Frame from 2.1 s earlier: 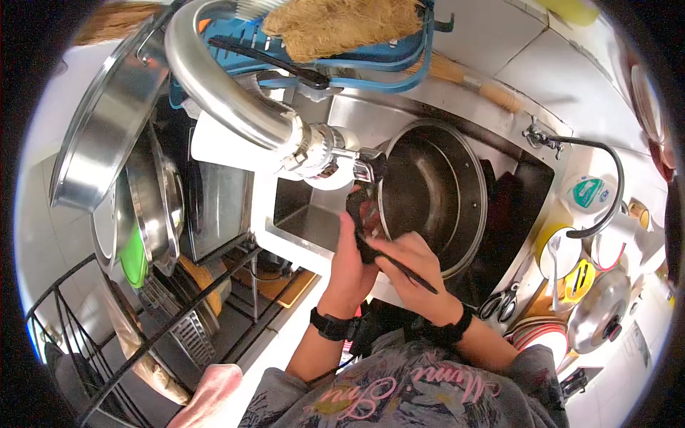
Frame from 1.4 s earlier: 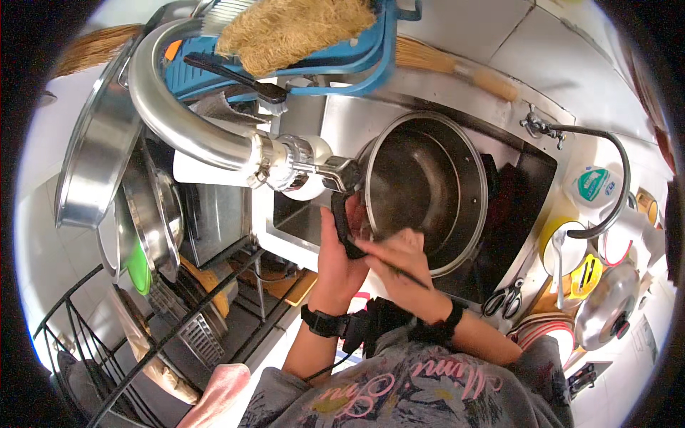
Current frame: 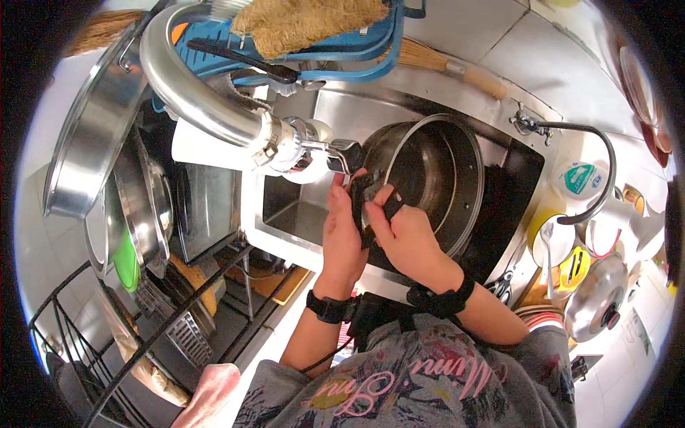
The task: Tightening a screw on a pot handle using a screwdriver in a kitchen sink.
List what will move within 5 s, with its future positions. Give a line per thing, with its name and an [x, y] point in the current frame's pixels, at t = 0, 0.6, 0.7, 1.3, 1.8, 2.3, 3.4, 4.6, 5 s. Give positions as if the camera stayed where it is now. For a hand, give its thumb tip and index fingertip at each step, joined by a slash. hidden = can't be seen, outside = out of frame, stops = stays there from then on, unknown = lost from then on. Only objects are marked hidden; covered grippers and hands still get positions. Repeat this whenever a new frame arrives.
steel pot with black handles: [424, 190] [427, 188] [426, 187] [430, 184] [434, 184] [436, 184] [402, 202] [368, 218] [368, 218]
black-handled flat-blade tool: [387, 209] [391, 202] [392, 204] [401, 265] [400, 246] [426, 212] hidden [376, 168] [388, 165]
chrome faucet lever: [345, 156] [345, 156] [345, 156] [345, 156] [345, 156] [345, 156] [343, 152] [303, 166] [303, 166]
left hand: [333, 187]/[354, 170] [340, 186]/[355, 168] [334, 186]/[352, 166] [338, 180]/[366, 161] [339, 186]/[363, 168] [348, 184]/[370, 163] [337, 156]/[338, 145] [328, 146]/[350, 141] [360, 139]/[353, 118]
right hand: [370, 208]/[375, 205] [374, 202]/[380, 202] [368, 207]/[374, 203] [380, 245]/[378, 229] [382, 219]/[378, 204] [416, 198]/[410, 183] [345, 121]/[333, 103] [349, 167]/[355, 150] [386, 163]/[385, 148]

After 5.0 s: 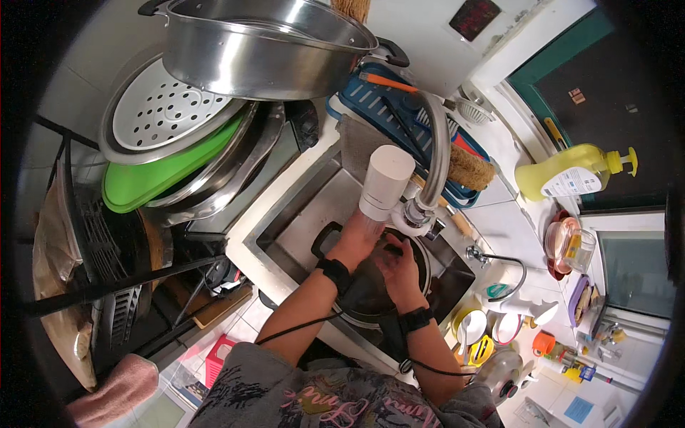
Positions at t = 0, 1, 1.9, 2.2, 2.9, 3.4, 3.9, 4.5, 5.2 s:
steel pot with black handles: [380, 278] [380, 278] [389, 284] [404, 297] [405, 292] [405, 288] [390, 289] [379, 275] [370, 257]
black-handled flat-blade tool: [392, 248] [363, 284] [318, 294] [325, 304] [340, 282] [337, 288] [309, 286] [298, 287] [304, 332]
left hand: [382, 223]/[385, 209] [354, 267]/[358, 264] [334, 264]/[336, 267] [352, 281]/[350, 284] [353, 251]/[355, 256] [349, 251]/[355, 259] [332, 242]/[335, 250] [324, 237]/[321, 236] [305, 298]/[296, 292]
right hand: [395, 246]/[392, 237] [370, 297]/[381, 267] [450, 304]/[453, 308] [475, 322]/[473, 314] [487, 325]/[481, 312] [488, 331]/[484, 321] [480, 323]/[471, 317] [449, 287]/[442, 286] [377, 236]/[374, 230]

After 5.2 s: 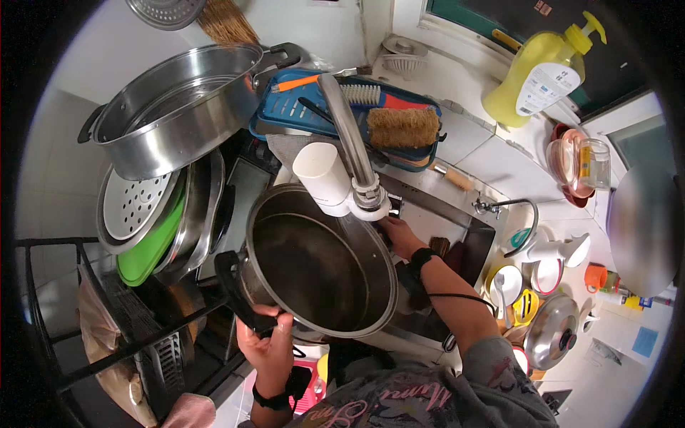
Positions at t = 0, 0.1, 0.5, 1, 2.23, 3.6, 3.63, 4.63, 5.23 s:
steel pot with black handles: [318, 262] [305, 273] [306, 279] [322, 274] [345, 276] [378, 256] [381, 253] [355, 247] [357, 237]
black-handled flat-blade tool: [289, 345] [281, 358] [291, 360] [303, 363] [281, 348] hidden hidden hidden [345, 272]
left hand: [283, 314]/[272, 311] [269, 330]/[258, 325] [288, 333]/[264, 331] [294, 338]/[277, 334] [263, 299]/[259, 289] [373, 254]/[383, 252] [377, 260]/[386, 256] [341, 239]/[345, 248] [318, 219]/[334, 233]
right hand: [378, 223]/[375, 218] [361, 241]/[357, 226] [350, 244]/[346, 229] [366, 234]/[372, 224] [444, 234]/[439, 238] [431, 261]/[432, 239] [425, 261]/[428, 237] [361, 251]/[354, 243] [405, 273]/[401, 265]

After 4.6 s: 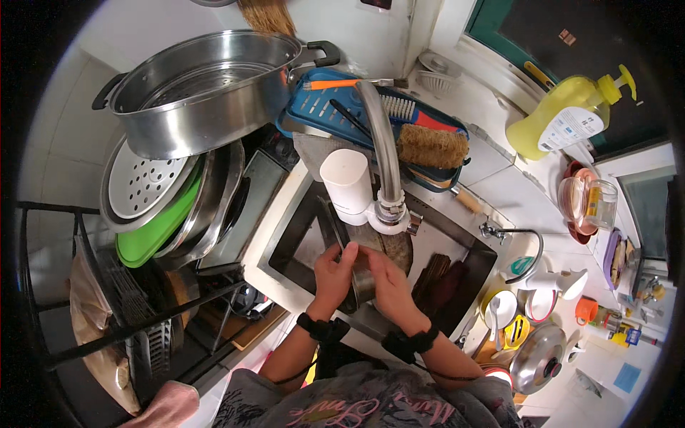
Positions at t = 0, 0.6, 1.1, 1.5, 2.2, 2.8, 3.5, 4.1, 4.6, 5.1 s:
steel pot with black handles: [366, 255] [371, 245] [365, 252] [379, 250] [392, 256] [390, 269] [385, 253] [371, 257] [391, 272] [370, 265]
black-handled flat-blade tool: hidden [353, 279] [356, 273] [351, 269] [343, 287] [335, 303] [328, 267] [336, 297] [359, 340] [360, 311]
left hand: [354, 245]/[355, 254] [334, 222]/[347, 238] [334, 225]/[347, 236] [335, 229]/[348, 238] [356, 260]/[367, 266] [350, 273]/[361, 277] [337, 239]/[345, 246] [341, 271]/[351, 267] [378, 314]/[382, 291] [396, 319]/[397, 288]
right hand: [372, 260]/[366, 250] [410, 286]/[407, 277] [394, 278]/[391, 268] [392, 281]/[391, 267] [434, 287]/[433, 278] [442, 289]/[435, 283] [379, 225]/[365, 217] [386, 247]/[375, 248] [401, 244]/[409, 230] [414, 278]/[422, 280]

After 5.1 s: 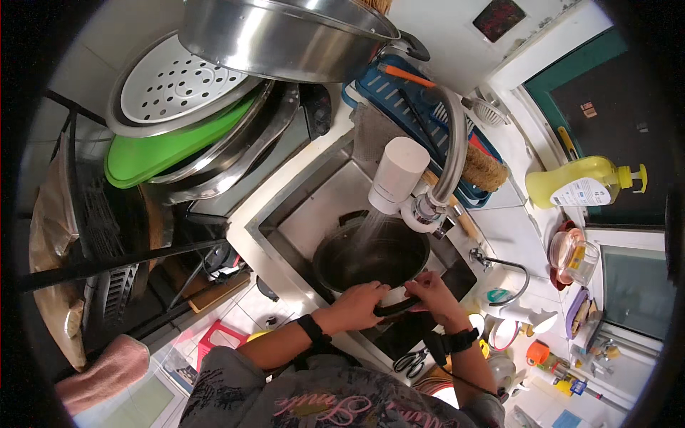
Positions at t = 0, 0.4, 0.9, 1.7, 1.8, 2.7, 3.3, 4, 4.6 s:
steel pot with black handles: [371, 257] [380, 260] [380, 269] [378, 274] [378, 274] [381, 273] [381, 273] [381, 273] [376, 269]
black-handled flat-blade tool: [353, 300] [356, 278] [360, 254] [344, 259] [340, 251] [323, 261] [369, 250] [371, 286] [416, 316]
left hand: [382, 316]/[389, 286] [373, 307]/[379, 281] [356, 240]/[357, 238] [343, 240]/[348, 242] [338, 236]/[342, 238] [323, 241]/[328, 244] [368, 224]/[375, 223] [366, 277]/[369, 281] [374, 324]/[374, 333]
right hand: [409, 281]/[413, 284] [417, 288]/[413, 287] [411, 314]/[409, 307] [415, 314]/[408, 313] [423, 307]/[419, 305] [363, 226]/[362, 218] [407, 200]/[399, 193] [376, 300]/[383, 286] [410, 319]/[410, 318]

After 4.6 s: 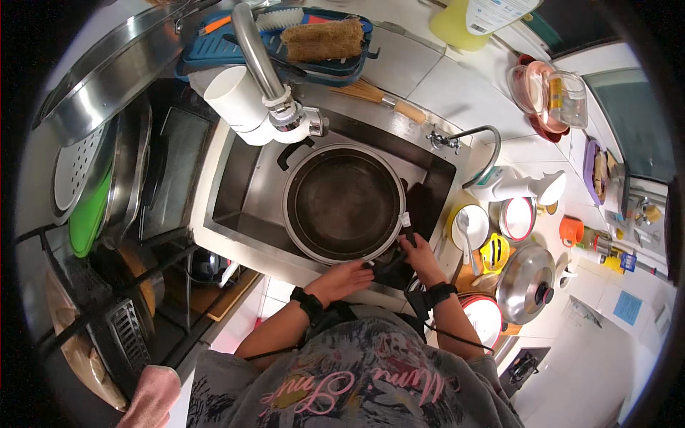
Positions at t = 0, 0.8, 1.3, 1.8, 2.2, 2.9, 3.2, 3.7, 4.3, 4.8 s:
steel pot with black handles: [344, 203] [331, 196] stops
black-handled flat-blade tool: [409, 233] [352, 234] [395, 257] [411, 263] [369, 268] [364, 274] [363, 272] [368, 264] [363, 266] [356, 261]
left hand: [362, 260]/[369, 269] [326, 248]/[338, 237] [324, 249]/[338, 242] [328, 251]/[339, 247] [327, 255]/[334, 252] [332, 258]/[332, 257] [331, 255]/[334, 256] [331, 256]/[332, 255] [332, 254]/[332, 256] [334, 258]/[337, 258]
right hand: [402, 239]/[404, 238] [350, 250]/[346, 240] [394, 263]/[395, 245] [390, 269]/[397, 242] [360, 267]/[354, 251] [355, 271]/[349, 256] [362, 271]/[347, 252] [363, 270]/[351, 249] [363, 264]/[347, 245] [355, 266]/[339, 246]

